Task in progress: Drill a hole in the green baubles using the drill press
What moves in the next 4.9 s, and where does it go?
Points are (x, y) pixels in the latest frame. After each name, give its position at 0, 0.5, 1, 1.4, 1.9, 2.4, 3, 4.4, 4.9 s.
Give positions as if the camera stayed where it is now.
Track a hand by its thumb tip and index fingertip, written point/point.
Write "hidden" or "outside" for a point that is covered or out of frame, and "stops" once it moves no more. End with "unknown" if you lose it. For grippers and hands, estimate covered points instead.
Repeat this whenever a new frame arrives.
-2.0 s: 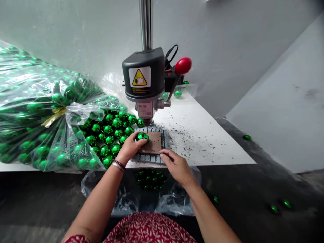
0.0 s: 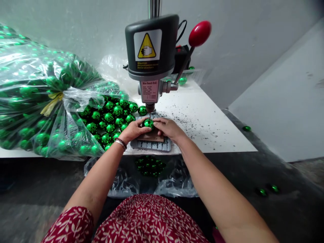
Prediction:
shiny green bauble: (148, 124) (151, 125) (150, 126) (151, 126) (151, 126) (150, 126) (151, 127) (146, 189) hidden
drill press lever with red knob: (197, 38) (197, 38) (197, 38) (187, 46) (190, 75) (185, 86) (182, 98) (194, 63) (196, 64)
left hand: (151, 129)/(149, 118) (153, 131)/(150, 119) (154, 131)/(151, 120) (154, 131)/(150, 120) (154, 132)/(149, 119) (153, 131)/(149, 119) (153, 131)/(149, 119) (122, 139)/(120, 129) (125, 135)/(119, 124)
right hand: (153, 123)/(151, 121) (155, 123)/(155, 127) (230, 26)/(207, 50) outside/(184, 49) (182, 52)/(195, 74) (182, 70)/(186, 86) (181, 94)/(183, 100) (191, 31)/(197, 44) (192, 31)/(199, 42)

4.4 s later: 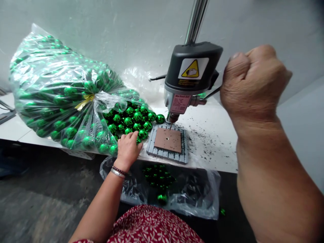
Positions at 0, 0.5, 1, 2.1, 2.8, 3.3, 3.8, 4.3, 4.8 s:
shiny green bauble: hidden hidden (139, 125) (163, 133) (169, 133) (169, 132) (169, 132) (170, 134) (170, 135)
drill press lever with red knob: (230, 82) (233, 83) (234, 81) (231, 79) (231, 79) (233, 78) (233, 79) (239, 75) (236, 99)
left hand: (141, 143)/(139, 133) (142, 139)/(138, 128) (140, 128)/(135, 119) (166, 134)/(161, 128) (170, 138)/(167, 127) (171, 139)/(168, 126) (171, 136)/(168, 126) (173, 140)/(170, 128) (173, 141)/(171, 128)
right hand: (233, 56)/(234, 66) (234, 56)/(237, 65) (235, 57)/(237, 66) (235, 51)/(233, 62) (236, 51)/(233, 59) (239, 51)/(235, 62) (236, 52)/(233, 63) (237, 55)/(232, 67) (239, 85)/(228, 95)

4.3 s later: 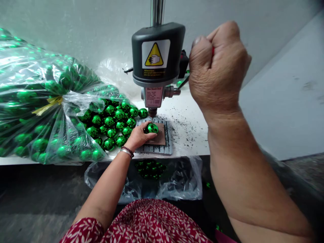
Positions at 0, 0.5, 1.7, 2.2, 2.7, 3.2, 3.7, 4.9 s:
shiny green bauble: (152, 129) (152, 129) (152, 130) (151, 133) (151, 140) (147, 191) hidden hidden
shiny green bauble: hidden hidden hidden hidden hidden (125, 135) (137, 130) (152, 128)
drill press lever with red knob: (204, 61) (202, 87) (191, 113) (198, 62) (204, 54) (205, 53) (205, 51) (205, 58)
left hand: (156, 134)/(152, 122) (156, 135)/(153, 122) (156, 135)/(152, 123) (155, 139)/(152, 124) (136, 138)/(134, 129) (129, 137)/(124, 130) (140, 129)/(139, 125) (158, 132)/(153, 123)
right hand: (197, 37)/(196, 52) (201, 73)/(195, 83) (183, 112)/(186, 114) (197, 35)/(198, 55) (198, 35)/(196, 50) (198, 37)/(199, 50) (195, 31)/(196, 43) (194, 36)/(197, 49)

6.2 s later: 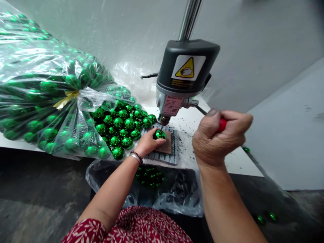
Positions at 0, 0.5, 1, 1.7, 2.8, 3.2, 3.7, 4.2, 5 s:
shiny green bauble: (160, 136) (160, 136) (158, 155) hidden hidden hidden hidden hidden hidden
shiny green bauble: hidden hidden hidden (129, 146) (150, 153) (146, 149) (138, 87) outside (199, 51)
drill press lever with red knob: (217, 122) (226, 105) (238, 75) (239, 76) (241, 76) (240, 78) (235, 79) (239, 78) (238, 81)
left hand: (165, 140)/(160, 129) (165, 141)/(160, 129) (142, 154)/(142, 138) (129, 146)/(128, 140) (152, 167)/(150, 144) (146, 157)/(144, 139) (136, 93)/(132, 92) outside/(152, 1) (131, 145)/(129, 137)
right hand: (212, 114)/(213, 117) (219, 96)/(217, 102) (229, 58)/(226, 70) (231, 56)/(226, 68) (231, 58)/(228, 70) (232, 60)/(227, 74) (233, 61)/(226, 76) (234, 61)/(229, 75) (228, 65)/(226, 76)

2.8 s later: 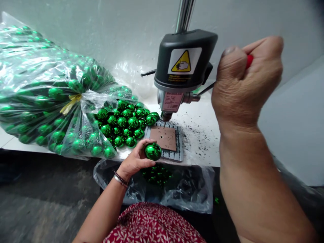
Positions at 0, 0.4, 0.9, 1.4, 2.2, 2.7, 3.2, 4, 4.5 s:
shiny green bauble: (153, 151) (149, 147) (136, 86) outside (195, 44) (207, 84) (207, 84) hidden hidden
shiny green bauble: hidden hidden hidden hidden hidden (133, 141) (141, 146) (147, 138) (155, 131)
drill press lever with red knob: (242, 66) (241, 68) (235, 70) (238, 69) (239, 71) (240, 71) (243, 70) stops
left hand: (156, 165)/(153, 142) (149, 155)/(147, 138) (136, 92)/(132, 92) outside (135, 144)/(132, 136) (138, 146)/(131, 135) (146, 151)/(139, 139) (145, 132)/(145, 130) (159, 130)/(155, 125)
right hand: (229, 48)/(229, 61) (230, 50)/(227, 65) (230, 51)/(225, 68) (232, 51)/(228, 66) (226, 55)/(226, 67) (229, 55)/(225, 67) (233, 48)/(225, 67) (232, 53)/(229, 66) (230, 56)/(232, 67)

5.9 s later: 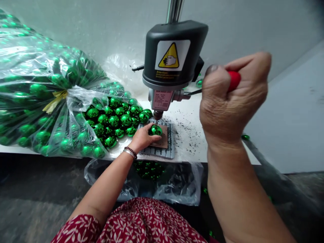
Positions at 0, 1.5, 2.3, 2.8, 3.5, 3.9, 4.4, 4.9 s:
drill press lever with red knob: (228, 82) (225, 88) (225, 88) (225, 88) (226, 89) (226, 88) (223, 99) (216, 108)
right hand: (223, 64)/(213, 76) (221, 74)/(213, 83) (215, 75)/(213, 83) (217, 75)/(214, 82) (214, 75)/(215, 82) (213, 76)/(214, 84) (208, 91)/(211, 95) (204, 101)/(207, 102)

